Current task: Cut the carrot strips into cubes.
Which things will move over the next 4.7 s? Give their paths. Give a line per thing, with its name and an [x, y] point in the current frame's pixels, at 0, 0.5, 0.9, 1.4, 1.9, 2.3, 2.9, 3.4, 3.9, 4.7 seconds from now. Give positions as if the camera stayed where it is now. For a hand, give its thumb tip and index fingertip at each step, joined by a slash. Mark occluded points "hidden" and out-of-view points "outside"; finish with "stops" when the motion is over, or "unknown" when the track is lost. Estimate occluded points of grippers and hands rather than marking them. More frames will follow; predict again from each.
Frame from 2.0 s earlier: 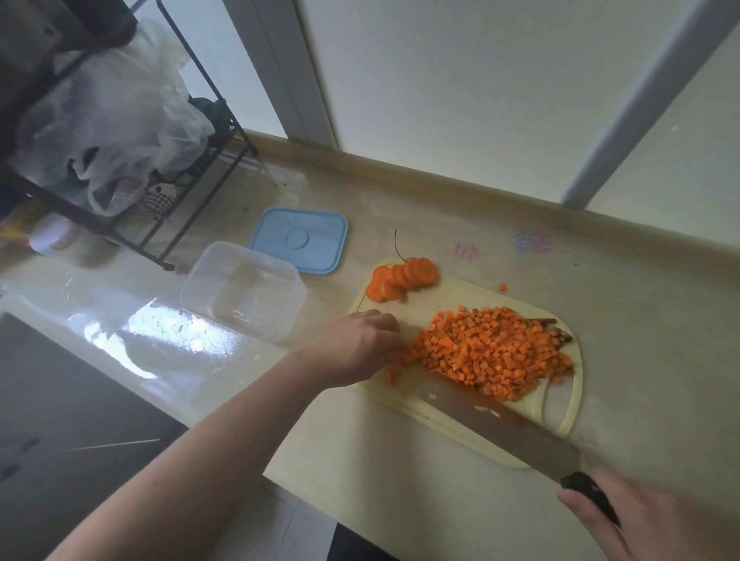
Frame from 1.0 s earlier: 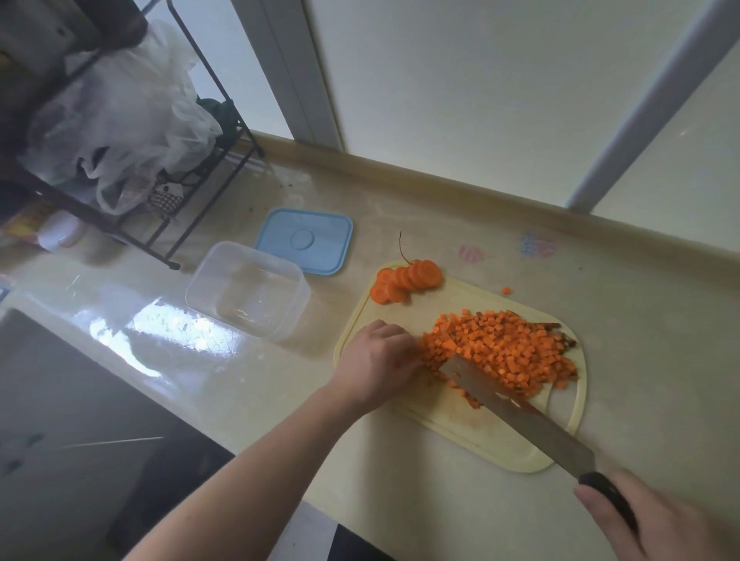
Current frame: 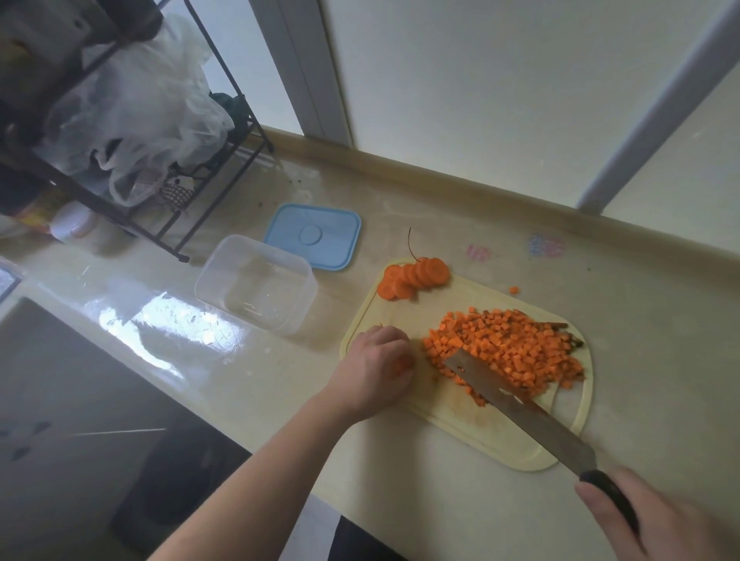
cleaver with black handle: [536, 426] [538, 425] [533, 425] [532, 424] [534, 426] [533, 427] [521, 415] [433, 395] [431, 385] [446, 393]
left hand: [411, 367]/[412, 363] [401, 374]/[391, 346] [402, 381]/[393, 350] [370, 369]/[371, 344] [375, 369]/[376, 354] [392, 371]/[392, 354] [406, 364]/[406, 356] [408, 380]/[408, 368] [412, 372]/[400, 370] [404, 384]/[412, 372]
right hand: [589, 480]/[595, 499] [592, 477]/[607, 506] [587, 471]/[598, 497] [587, 472]/[594, 494] [591, 473]/[595, 493] [587, 470]/[589, 491] [547, 460]/[564, 486] [464, 433]/[478, 473] [461, 408]/[478, 452] [485, 431]/[493, 456]

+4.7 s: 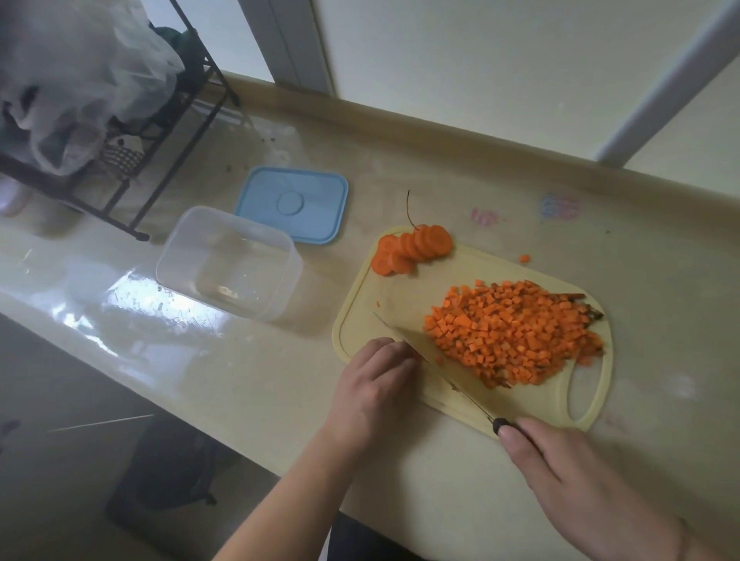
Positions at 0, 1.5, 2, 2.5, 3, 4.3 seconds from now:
cleaver with black handle: [458, 383] [445, 370] [430, 369] [442, 372] [435, 382] [466, 354]
left hand: [406, 368]/[414, 355] [407, 369]/[408, 360] [399, 372]/[411, 361] [396, 376]/[400, 369] [393, 372]/[401, 363] [360, 340]/[379, 332]
right hand: [508, 427]/[514, 450] [491, 408]/[508, 449] [471, 407]/[484, 439] [488, 413]/[502, 449] [481, 423]/[497, 453] [517, 420]/[518, 422]

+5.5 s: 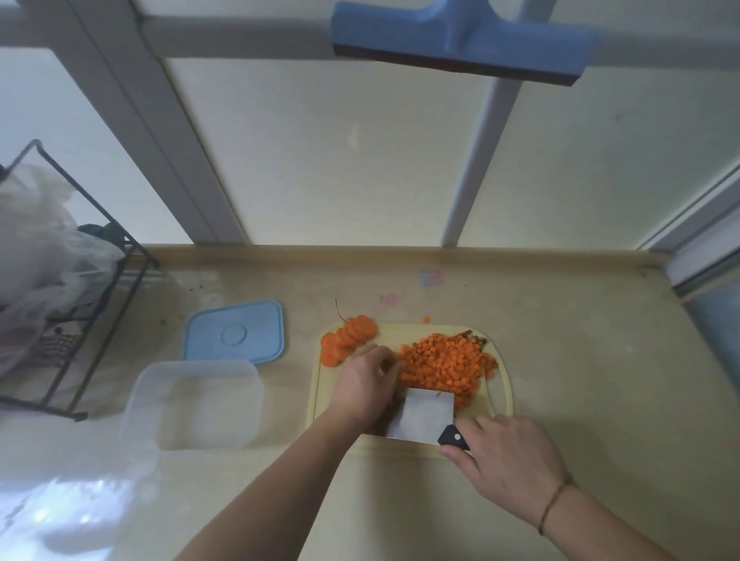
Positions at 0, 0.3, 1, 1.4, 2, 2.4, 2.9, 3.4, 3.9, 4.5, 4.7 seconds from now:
cleaver with black handle: [414, 418] [414, 415] [447, 422] [448, 434] [416, 432] [504, 386] [534, 380] [411, 420] [404, 410] [406, 424] [403, 422]
small stack of carrot slices: [362, 329] [358, 344] [347, 386] [353, 421] [355, 424] [363, 447] [380, 438] [374, 428] [373, 423] hidden hidden
left hand: [398, 364]/[392, 369] [372, 322]/[377, 301] [372, 402]/[347, 366] [371, 439]/[355, 401] [368, 434]/[356, 408] [378, 453]/[356, 429] [391, 443]/[372, 422] [385, 436]/[379, 430] [383, 432]/[379, 426] stops
right hand: [446, 441]/[472, 445] [450, 439]/[476, 445] [485, 444]/[505, 463] [486, 473]/[504, 480] [443, 451]/[473, 486] [553, 398]/[579, 399] [542, 406]/[557, 446] [446, 447]/[475, 460] [444, 422]/[464, 444] [449, 443]/[466, 458] [447, 436]/[460, 456]

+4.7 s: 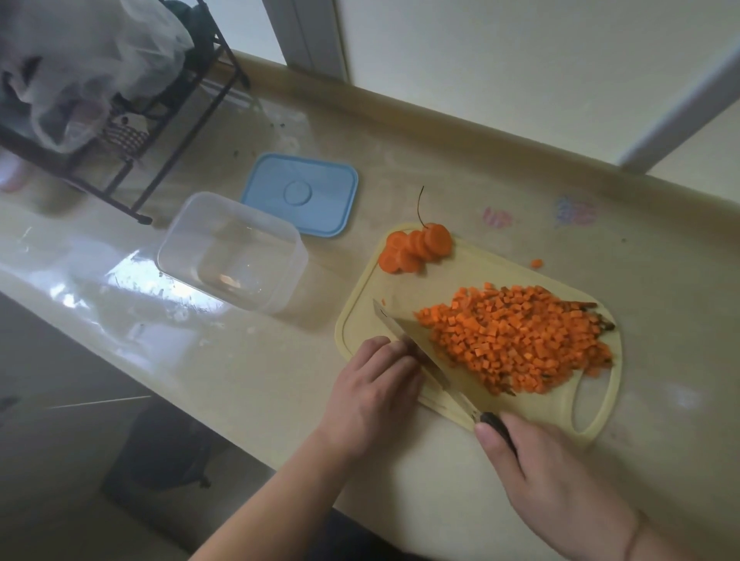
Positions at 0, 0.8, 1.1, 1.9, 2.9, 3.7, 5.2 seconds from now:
cleaver with black handle: [443, 378] [437, 380] [433, 375] [429, 385] [406, 353] [425, 382] [518, 381]
left hand: [417, 368]/[414, 360] [409, 369]/[412, 362] [406, 371]/[413, 359] [402, 376]/[408, 366] [403, 369]/[408, 359] [398, 365]/[398, 360] [410, 357]/[419, 332]
right hand: [494, 431]/[499, 451] [486, 434]/[499, 452] [484, 430]/[487, 439] [478, 441]/[485, 450] [449, 405]/[463, 419] [468, 437]/[490, 457] [582, 474]/[556, 469]

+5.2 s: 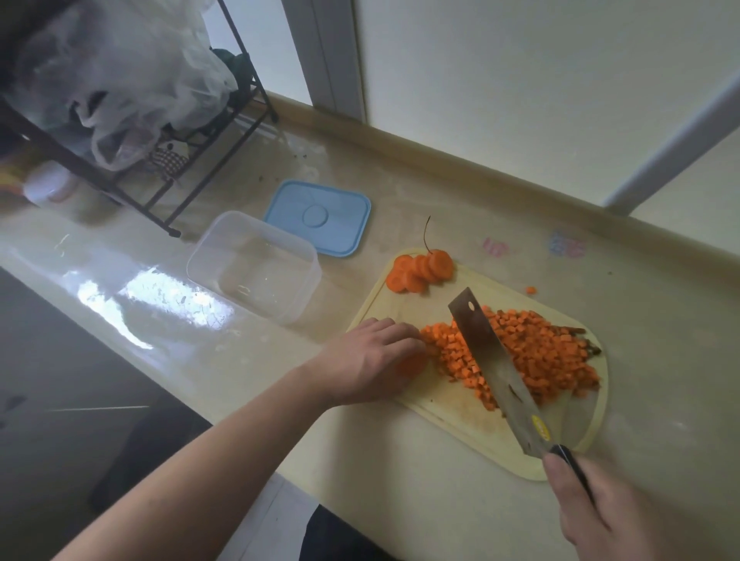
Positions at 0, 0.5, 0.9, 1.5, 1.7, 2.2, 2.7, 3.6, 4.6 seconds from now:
cleaver with black handle: [509, 391] [444, 380] [436, 380] [442, 382] [446, 379] [453, 410] [445, 375] [436, 372] [439, 405]
small stack of carrot slices: [412, 363] [388, 364] [400, 367] [408, 368] [409, 368] [410, 366] [411, 364] [408, 364] hidden
left hand: [412, 370]/[420, 347] [405, 382]/[387, 353] [399, 379]/[391, 349] [411, 377]/[406, 348] [412, 379]/[404, 344] [415, 374]/[416, 369] [410, 377]/[411, 368] [410, 377]/[409, 373] [408, 376]/[407, 374]
right hand: [562, 472]/[542, 474] [495, 439]/[484, 454] [471, 424]/[482, 453] [476, 435]/[490, 459] [486, 436]/[499, 461] [492, 458]/[500, 487] [487, 411]/[483, 445] [478, 413]/[473, 445] [483, 457]/[484, 477]

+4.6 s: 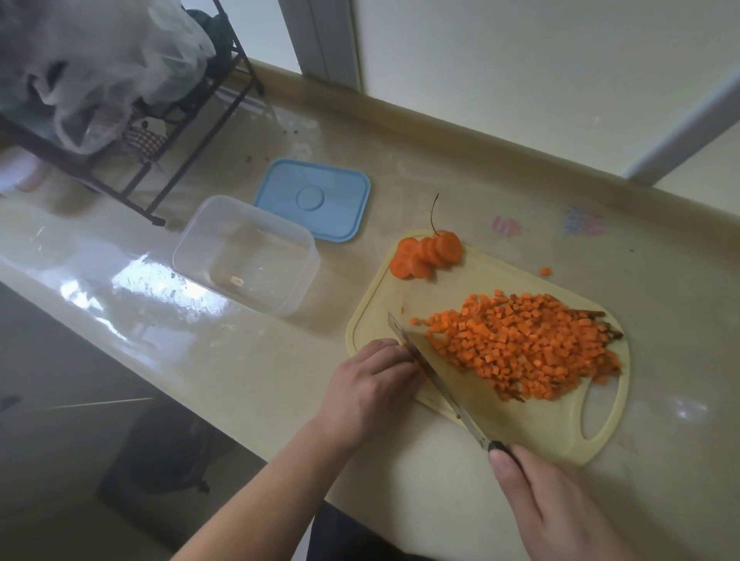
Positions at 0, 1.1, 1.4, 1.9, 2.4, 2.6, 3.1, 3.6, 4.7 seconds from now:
cleaver with black handle: [452, 400] [442, 388] [448, 401] [445, 361] [435, 393] [438, 399] [428, 369] [465, 366] [474, 411]
left hand: [417, 368]/[416, 366] [411, 375]/[412, 366] [413, 372]/[413, 367] [413, 375]/[411, 369] [404, 371]/[405, 369] [405, 370]/[408, 366] [407, 367]/[408, 369] [404, 361]/[421, 354] [446, 253]/[454, 220]
right hand: [505, 459]/[502, 474] [493, 443]/[500, 462] [498, 457]/[509, 481] [486, 403]/[498, 441] [480, 446]/[493, 468] [482, 448]/[495, 476] [475, 413]/[487, 444] [512, 435]/[523, 442] [503, 547]/[529, 430]

